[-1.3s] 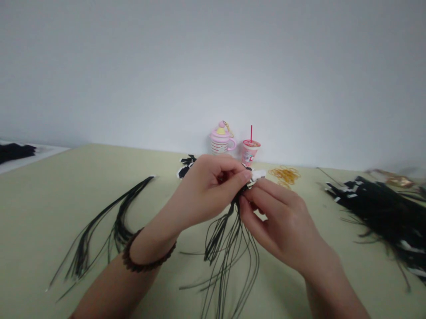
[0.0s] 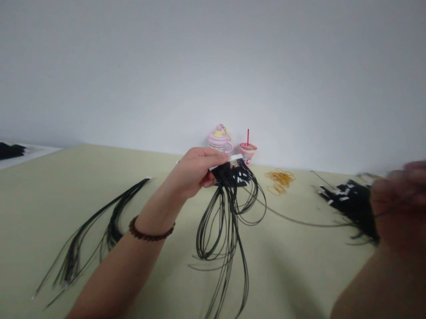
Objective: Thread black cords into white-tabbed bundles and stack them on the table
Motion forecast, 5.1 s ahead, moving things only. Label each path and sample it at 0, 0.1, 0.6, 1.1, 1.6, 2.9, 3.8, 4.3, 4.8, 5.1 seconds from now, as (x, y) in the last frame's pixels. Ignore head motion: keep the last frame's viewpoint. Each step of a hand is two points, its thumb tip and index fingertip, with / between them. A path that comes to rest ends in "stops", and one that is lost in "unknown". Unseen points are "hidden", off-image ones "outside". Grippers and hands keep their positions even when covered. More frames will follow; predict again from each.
black cord bundle with white tabs: (228, 197) (230, 196) (234, 200) (235, 202) (235, 203) (213, 203) (233, 203) (229, 199) (231, 198) (234, 196)
left hand: (232, 159)/(228, 169) (233, 157)/(231, 168) (240, 163)/(233, 174) (241, 165)/(236, 175) (242, 165)/(236, 176) (231, 160)/(231, 169) (243, 164)/(237, 180) (236, 157)/(239, 167) (230, 156)/(229, 164) (231, 156)/(228, 164)

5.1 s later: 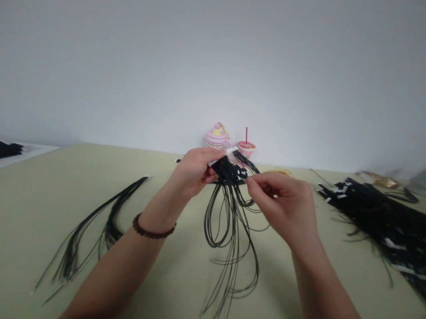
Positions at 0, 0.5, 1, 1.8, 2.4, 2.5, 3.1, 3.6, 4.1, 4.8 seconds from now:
black cord bundle with white tabs: (230, 193) (229, 193) (229, 193) (228, 193) (228, 193) (228, 193) (228, 194) (230, 198) (235, 201) (215, 193)
left hand: (227, 153)/(225, 162) (226, 152)/(220, 162) (226, 151)/(222, 160) (227, 151)/(223, 159) (226, 152)/(222, 161) (226, 152)/(221, 161) (228, 153)/(222, 163) (235, 158)/(234, 169) (242, 167)/(239, 177) (222, 150)/(221, 159)
right hand: (251, 183)/(248, 190) (249, 184)/(245, 191) (247, 182)/(245, 190) (246, 182)/(244, 189) (247, 182)/(244, 189) (247, 182)/(245, 189) (250, 179)/(249, 189) (248, 177)/(247, 182) (248, 177)/(245, 184) (248, 188)/(236, 181)

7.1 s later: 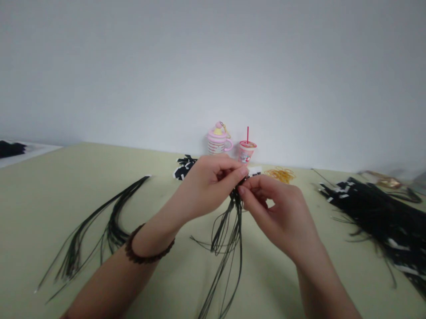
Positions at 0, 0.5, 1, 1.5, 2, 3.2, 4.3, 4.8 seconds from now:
black cord bundle with white tabs: (235, 209) (222, 194) (224, 196) (233, 198) (233, 200) (229, 194) (232, 203) (232, 206)
left hand: (247, 171)/(247, 183) (224, 153)/(223, 162) (226, 154)/(225, 164) (240, 159)/(241, 171) (240, 161)/(238, 174) (230, 155)/(231, 163) (241, 162)/(241, 179) (246, 167)/(244, 181)

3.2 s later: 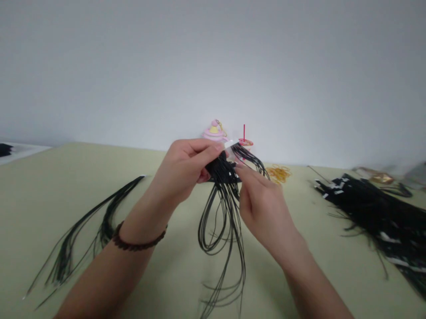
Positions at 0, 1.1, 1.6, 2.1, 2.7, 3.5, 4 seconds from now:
black cord bundle with white tabs: (225, 190) (227, 198) (228, 200) (229, 199) (230, 198) (230, 196) (230, 200)
left hand: (226, 150)/(227, 158) (235, 155)/(236, 173) (241, 161)/(239, 175) (238, 161)/(240, 170) (238, 159)/(241, 170) (234, 155)/(237, 165) (241, 162)/(241, 172)
right hand: (247, 188)/(231, 169) (234, 195)/(242, 216) (235, 197)/(250, 220) (247, 201)/(242, 207) (240, 197)/(239, 207) (260, 195)/(254, 188) (240, 192)/(239, 199)

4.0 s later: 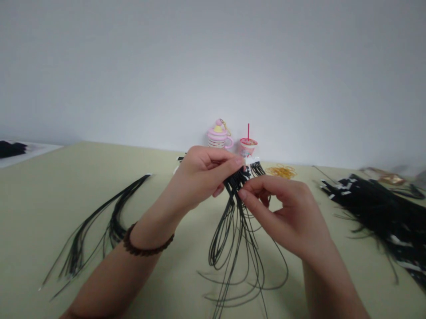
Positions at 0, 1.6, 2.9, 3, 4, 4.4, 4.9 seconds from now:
black cord bundle with white tabs: (235, 202) (233, 197) (233, 198) (233, 198) (235, 198) (230, 197) (229, 193)
left hand: (246, 163)/(246, 174) (240, 156)/(243, 166) (239, 155)/(237, 170) (239, 156)/(238, 170) (238, 158)/(237, 173) (236, 156)/(235, 168) (229, 150)/(229, 161)

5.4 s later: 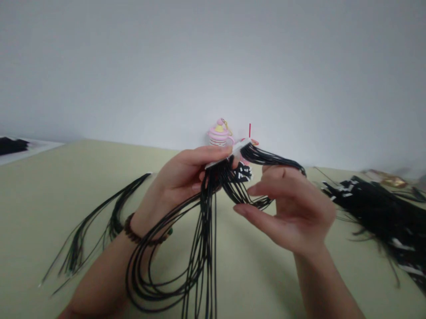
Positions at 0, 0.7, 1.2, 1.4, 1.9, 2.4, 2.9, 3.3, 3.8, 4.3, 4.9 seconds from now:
black cord bundle with white tabs: (210, 195) (234, 198) (231, 209) (235, 205) (218, 187) (225, 187) (229, 191) (232, 193) stops
left hand: (233, 153)/(236, 157) (249, 160)/(245, 179) (250, 166)/(247, 183) (250, 166)/(249, 179) (221, 146)/(220, 157) (229, 148)/(229, 159) (235, 152)/(237, 164) (235, 153)/(234, 165) stops
right hand: (242, 206)/(250, 195) (245, 191)/(239, 200) (242, 188)/(244, 199) (244, 187)/(245, 196) unknown

